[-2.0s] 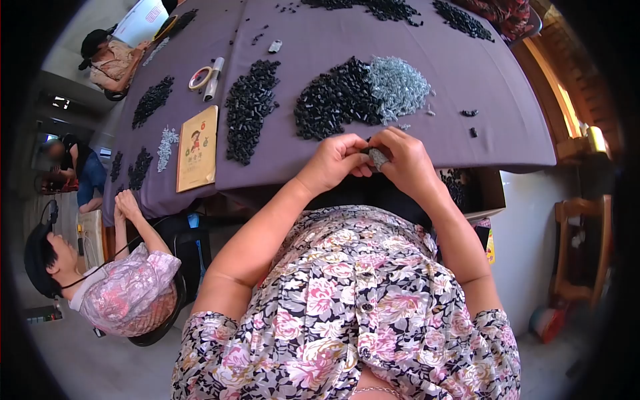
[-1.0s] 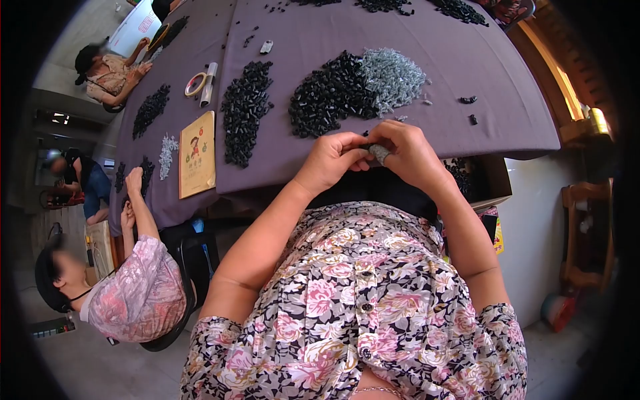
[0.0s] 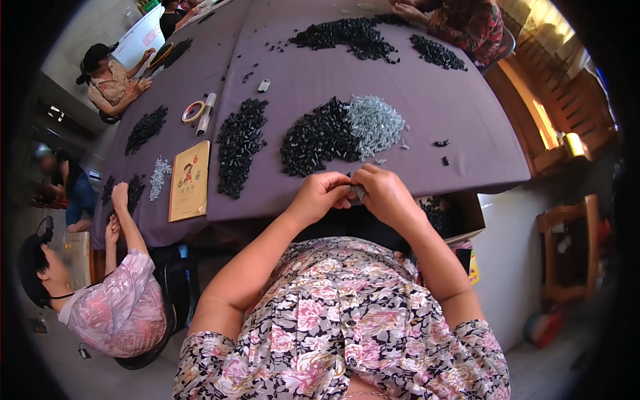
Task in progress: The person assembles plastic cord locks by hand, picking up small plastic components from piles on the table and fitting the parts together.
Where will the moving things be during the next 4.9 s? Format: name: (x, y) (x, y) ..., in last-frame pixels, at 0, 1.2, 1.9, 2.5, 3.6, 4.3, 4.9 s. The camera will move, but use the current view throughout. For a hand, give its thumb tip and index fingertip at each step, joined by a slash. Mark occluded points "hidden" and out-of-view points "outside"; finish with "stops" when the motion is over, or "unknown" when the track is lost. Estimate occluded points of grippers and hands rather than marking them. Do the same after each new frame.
left hand: (349, 188)/(354, 185) (336, 171)/(342, 174) (342, 170)/(352, 175) (342, 165)/(351, 167) stops
right hand: (364, 192)/(359, 184) (346, 188)/(342, 170) (349, 187)/(341, 166) (351, 181)/(341, 160) (348, 182)/(342, 162) (341, 180)/(340, 161) (339, 179)/(336, 160)

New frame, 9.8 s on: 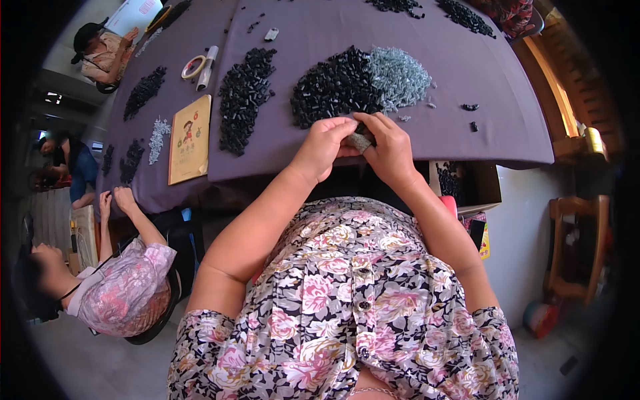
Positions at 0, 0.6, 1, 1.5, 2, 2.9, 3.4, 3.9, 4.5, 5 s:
black plastic cord lock body: hidden (362, 128) (371, 136) (362, 137) (361, 140) (323, 135) (326, 137) (350, 151) (367, 157) (370, 164)
left hand: (354, 122)/(363, 128) (357, 128)/(366, 130) (362, 136)/(370, 136) (360, 138)/(367, 134) (359, 141)/(362, 139) (320, 137)/(324, 132) (323, 139)/(327, 134) (347, 152)/(353, 147) (363, 156)/(369, 153) (366, 166)/(373, 163)
right hand: (362, 140)/(359, 116) (362, 145)/(356, 115) (375, 152)/(372, 123) (412, 146)/(409, 126) (410, 167)/(400, 146) (366, 142)/(346, 121) (369, 139)/(357, 122) (373, 155)/(363, 140) (378, 161)/(377, 152) (397, 166)/(382, 156)

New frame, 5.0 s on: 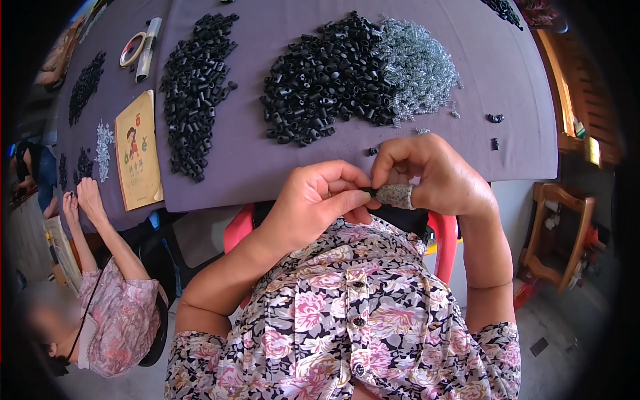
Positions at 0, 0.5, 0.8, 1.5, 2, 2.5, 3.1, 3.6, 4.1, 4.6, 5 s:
black plastic cord lock body: (368, 191) (363, 172) (364, 160) hidden hidden hidden hidden hidden hidden hidden hidden
black plastic cord lock plunger: (375, 192) (370, 172) (373, 158) hidden hidden (461, 109) (463, 113) stops
left hand: (363, 194)/(370, 186) (365, 177)/(369, 166) (362, 164)/(367, 157) (377, 137)/(390, 140) (454, 77)/(469, 89) (373, 160)/(381, 149) (326, 120)/(329, 109) (325, 120)/(326, 111) (333, 121)/(321, 118) (333, 123)/(325, 115) (334, 124)/(329, 118)
right hand: (399, 195)/(384, 184) (393, 181)/(382, 164) (399, 180)/(379, 141) (386, 153)/(387, 137) (451, 113)/(464, 89) (461, 118)/(466, 108) (431, 127)/(428, 110) (425, 136)/(418, 119) (431, 154)/(427, 133) (433, 133)/(427, 110) (418, 102)/(417, 91)

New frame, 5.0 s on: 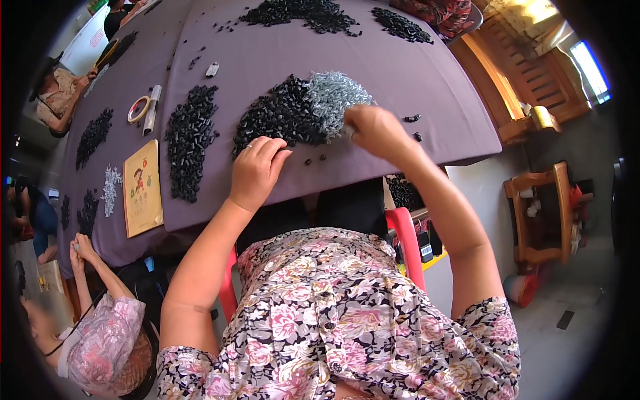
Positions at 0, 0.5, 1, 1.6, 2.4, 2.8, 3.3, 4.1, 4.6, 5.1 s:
black plastic cord lock body: hidden hidden hidden hidden hidden hidden (298, 161) (305, 163) (305, 166) (302, 207)
left hand: (287, 151)/(282, 147) (287, 152)/(282, 146) (281, 150)/(284, 141) (281, 151)/(284, 142) (281, 151)/(284, 143) (282, 150)/(285, 141) (299, 167)/(299, 158) (296, 158)/(300, 156) (295, 169)/(300, 165) (304, 214)/(312, 210)
right hand: (353, 128)/(351, 120) (356, 129)/(342, 112) (361, 153)/(341, 132) (362, 166)/(343, 142) (361, 166)/(343, 143) (352, 164)/(338, 143) (338, 153)/(331, 142) (329, 170)/(323, 157) (321, 173)/(315, 160) (320, 211)/(307, 200)

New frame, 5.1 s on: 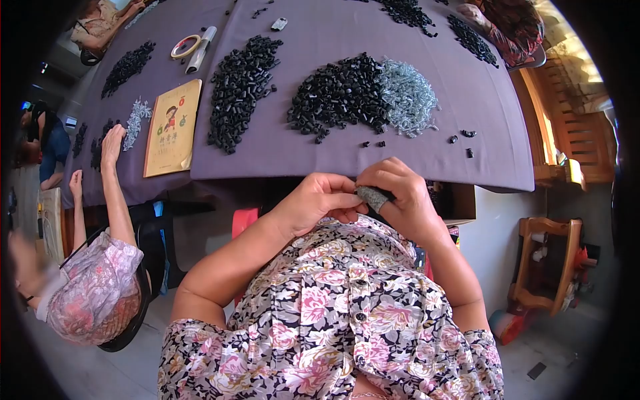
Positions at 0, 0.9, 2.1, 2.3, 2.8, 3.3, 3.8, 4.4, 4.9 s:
black plastic cord lock body: (357, 190) (350, 179) (361, 171) (363, 170) stops
black plastic cord lock plunger: (381, 144) (381, 144) (365, 167) (366, 169) (368, 174) hidden hidden hidden hidden
left hand: (357, 197)/(364, 195) (348, 186)/(348, 180) (359, 177)/(359, 172) (362, 177)/(362, 172) (364, 181)/(368, 175) (365, 185)/(367, 179) (366, 184)/(367, 176) (364, 175)/(367, 170) (367, 182)/(370, 174)
right hand: (376, 198)/(367, 184) (387, 172)/(381, 155) (380, 178)/(370, 162) (384, 177)/(371, 163) (383, 181)/(375, 170) (388, 186)/(376, 171) (391, 186)/(378, 171) (387, 178)/(376, 164) (391, 183)/(374, 167)

